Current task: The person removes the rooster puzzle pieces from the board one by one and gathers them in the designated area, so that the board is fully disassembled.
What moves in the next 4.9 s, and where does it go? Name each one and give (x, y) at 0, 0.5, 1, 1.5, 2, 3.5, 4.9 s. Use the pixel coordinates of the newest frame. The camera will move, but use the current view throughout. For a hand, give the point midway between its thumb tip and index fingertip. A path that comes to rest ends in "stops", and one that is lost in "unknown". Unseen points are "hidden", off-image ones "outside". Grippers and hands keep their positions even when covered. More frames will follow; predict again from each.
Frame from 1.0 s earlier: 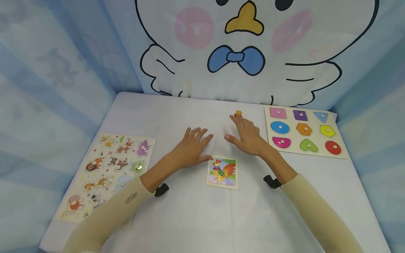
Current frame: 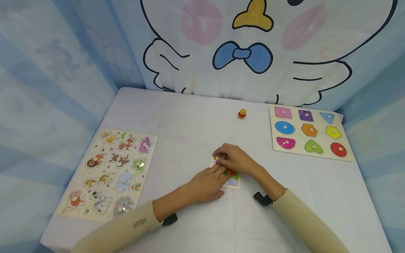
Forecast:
jigsaw piece with rooster head and red sun: (217, 161) (217, 162) (217, 162) (217, 162) (217, 161) (217, 161) (256, 164)
right hand: (217, 158) (217, 158) (218, 157) (219, 157) (219, 157) (222, 159) (261, 161)

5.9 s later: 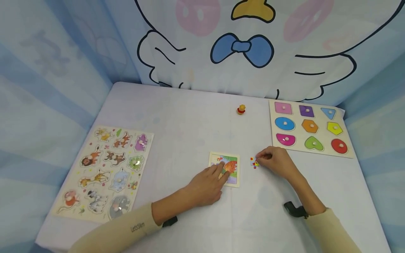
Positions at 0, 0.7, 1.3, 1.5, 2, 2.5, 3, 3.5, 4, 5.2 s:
right hand: (258, 159) (251, 153) (222, 158) stops

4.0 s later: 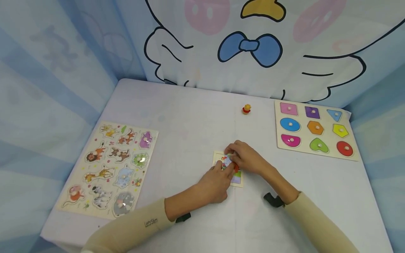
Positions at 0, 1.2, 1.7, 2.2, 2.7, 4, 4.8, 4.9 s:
light blue jigsaw piece: (227, 160) (227, 160) (227, 159) (227, 159) (228, 160) (269, 159) (270, 164) (270, 164)
right hand: (230, 155) (228, 157) (228, 156) (229, 155) (232, 157) (273, 155) (275, 160) (275, 160)

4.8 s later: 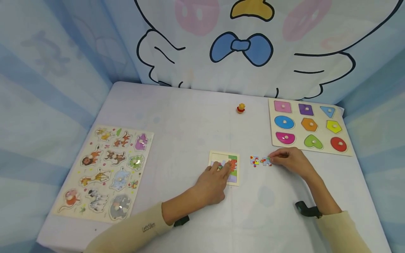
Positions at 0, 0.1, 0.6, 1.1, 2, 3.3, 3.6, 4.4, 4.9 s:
right hand: (270, 158) (270, 158) (270, 158) (270, 158) (240, 157) (231, 157) stops

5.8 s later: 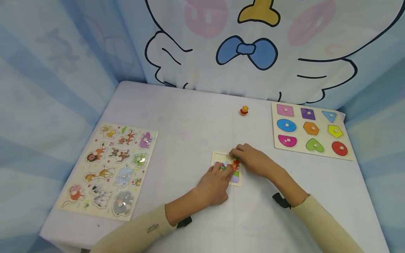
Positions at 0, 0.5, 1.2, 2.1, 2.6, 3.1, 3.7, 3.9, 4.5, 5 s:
green and orange jigsaw piece: (236, 160) (237, 158) (240, 161) (282, 162) stops
right hand: (234, 159) (238, 157) (243, 160) (287, 158) (284, 161) (283, 162) (284, 161) (283, 161) (234, 160) (223, 164)

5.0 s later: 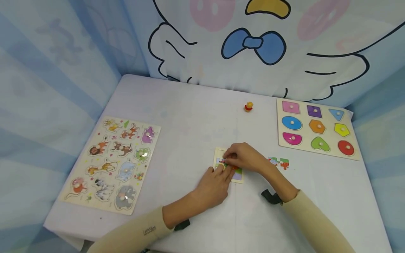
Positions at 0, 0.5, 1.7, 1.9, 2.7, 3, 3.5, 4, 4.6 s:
purple and yellow jigsaw piece: (220, 162) (220, 162) (220, 163) (220, 163) (221, 162) (238, 161) (261, 171) stops
right hand: (225, 160) (225, 161) (226, 160) (226, 161) (228, 160) (244, 157) (266, 169) stops

